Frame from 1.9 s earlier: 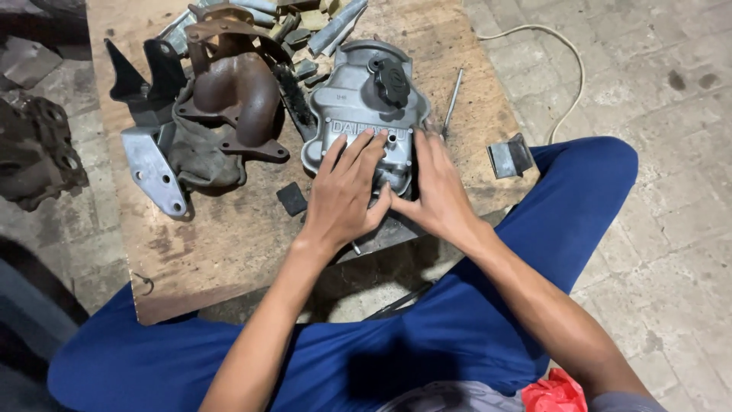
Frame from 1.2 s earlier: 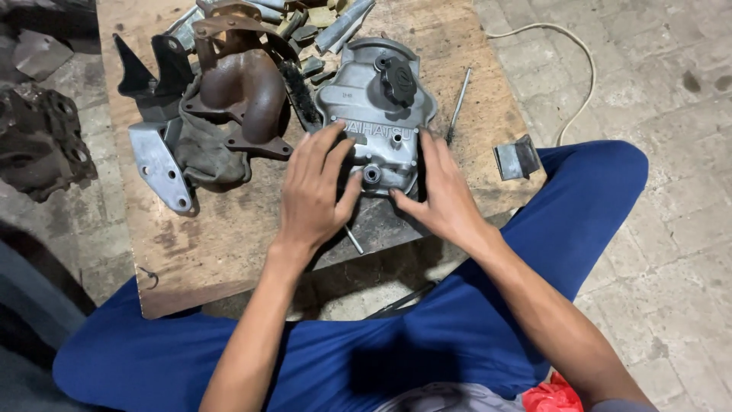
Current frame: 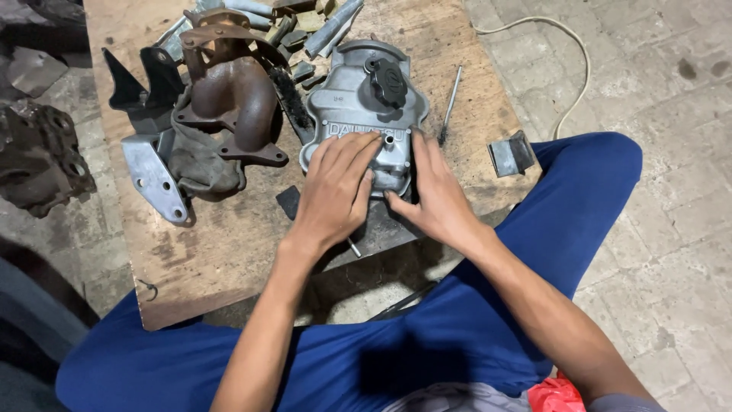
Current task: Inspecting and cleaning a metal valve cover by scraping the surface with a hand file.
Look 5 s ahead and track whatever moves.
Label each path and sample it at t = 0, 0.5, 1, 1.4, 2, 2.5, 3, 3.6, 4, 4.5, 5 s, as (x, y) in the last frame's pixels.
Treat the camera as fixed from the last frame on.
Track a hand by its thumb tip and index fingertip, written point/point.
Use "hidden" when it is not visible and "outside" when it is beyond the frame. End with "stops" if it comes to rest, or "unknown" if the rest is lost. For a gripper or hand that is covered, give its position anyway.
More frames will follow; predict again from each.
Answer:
left hand: (371, 170)/(379, 139) (371, 182)/(378, 150) (383, 175)/(379, 138) (383, 174)/(371, 137) (361, 159)/(354, 145) (371, 152)/(374, 145) (366, 174)/(374, 153) (372, 167)/(380, 143) (372, 182)/(380, 151) (374, 183)/(378, 152) (382, 176)/(386, 138)

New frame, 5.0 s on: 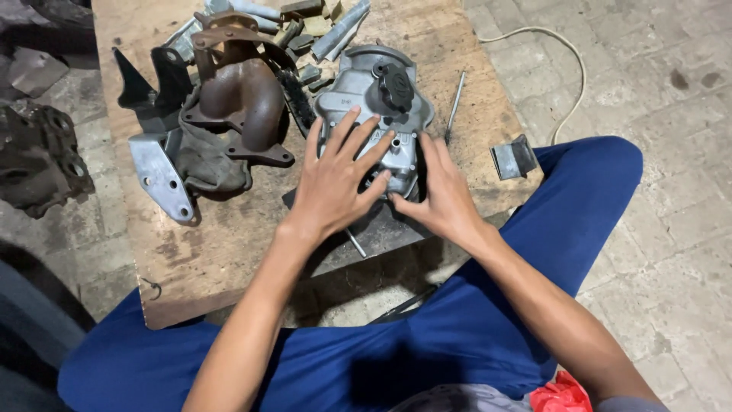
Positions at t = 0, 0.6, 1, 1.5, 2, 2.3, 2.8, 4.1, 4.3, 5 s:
small flat gray abrasive file: hidden (378, 160) (364, 142) (369, 148) (374, 154) (385, 150) hidden hidden hidden hidden
left hand: (386, 174)/(391, 137) (369, 194)/(373, 164) (364, 175)/(359, 149) (363, 162)/(358, 152) (361, 160)/(369, 155) (370, 178)/(382, 153) (369, 177)/(370, 152) (379, 183)/(378, 146) (377, 179)/(374, 145) (375, 175)/(379, 144)

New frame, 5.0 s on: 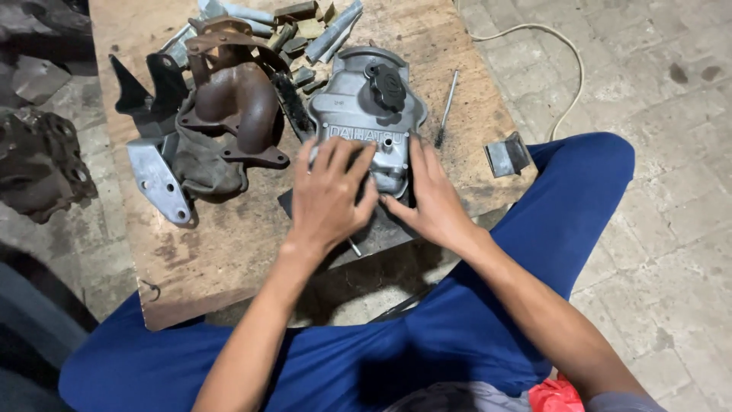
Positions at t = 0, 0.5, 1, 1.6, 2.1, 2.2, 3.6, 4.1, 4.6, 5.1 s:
small flat gray abrasive file: hidden hidden (358, 131) hidden hidden hidden hidden (344, 151) (357, 161) (348, 151)
left hand: (370, 177)/(373, 145) (355, 168)/(354, 136) (358, 161)/(359, 132) (372, 176)/(370, 144) (339, 176)/(329, 140) (359, 191)/(353, 157) (352, 188)/(345, 151) (338, 183)/(342, 154) (351, 185)/(356, 158) (347, 184)/(348, 157)

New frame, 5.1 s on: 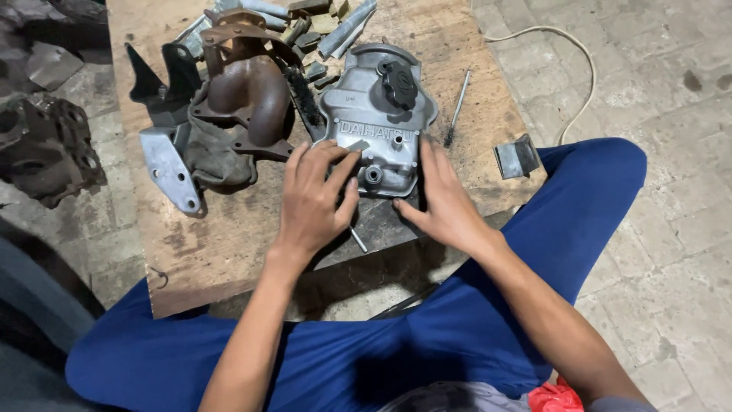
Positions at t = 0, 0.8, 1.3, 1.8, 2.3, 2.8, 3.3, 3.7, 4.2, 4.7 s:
silver Daihatsu valve cover: (376, 119) (363, 123) stops
left hand: (356, 179)/(357, 152) (326, 178)/(319, 139) (338, 185)/(325, 142) (331, 175)/(327, 146) (331, 173)/(327, 144) (330, 173)/(326, 144) (329, 177)/(323, 143) (330, 178)/(324, 143) (331, 176)/(325, 143) (332, 171)/(327, 145)
right hand: (396, 201)/(423, 137) (359, 206)/(351, 153) (363, 188)/(354, 150) (365, 185)/(364, 155) (374, 161)/(368, 149) (368, 149)/(367, 144) (370, 159)/(368, 145) (370, 160)/(368, 143) (364, 159)/(370, 143) (363, 165)/(366, 148)

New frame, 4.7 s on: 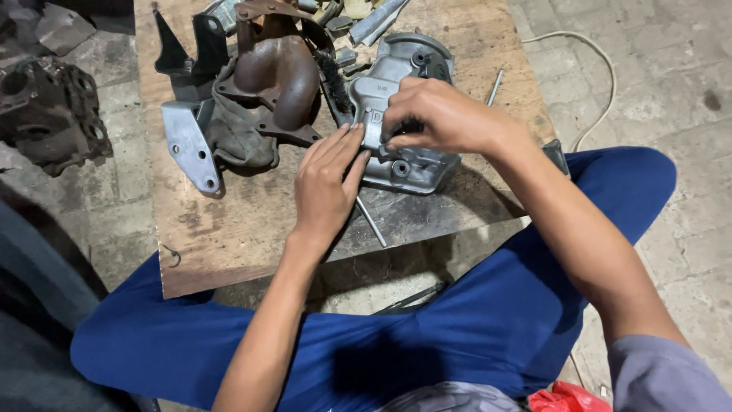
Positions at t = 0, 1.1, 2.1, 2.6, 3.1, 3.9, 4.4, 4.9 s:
small flat gray abrasive file: (385, 144) (396, 134) (405, 105) (390, 131) (391, 132) (389, 133) (387, 121) (394, 123)
right hand: (395, 153)/(400, 135) (401, 140)/(407, 130) (404, 114)/(398, 105) (390, 143)/(396, 133) (397, 143)/(400, 133) (398, 143)/(397, 133) (395, 121)/(397, 122) (405, 129)/(393, 114)

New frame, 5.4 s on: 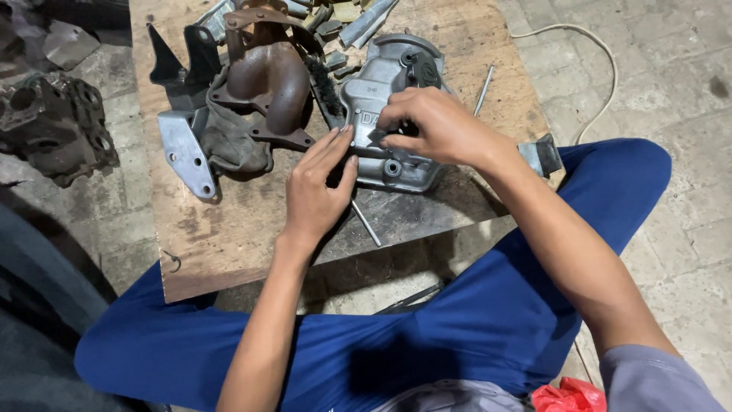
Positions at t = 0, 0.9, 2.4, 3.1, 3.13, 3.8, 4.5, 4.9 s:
small flat gray abrasive file: (379, 134) (374, 134) (428, 76) (455, 116) (455, 119) (428, 122) (416, 102) (404, 116)
right hand: (390, 141)/(386, 134) (384, 146)/(387, 133) (430, 87)/(432, 79) (459, 133)/(449, 102) (458, 138)/(451, 107) (438, 126)/(431, 104) (418, 108)/(414, 76) (406, 117)/(406, 101)

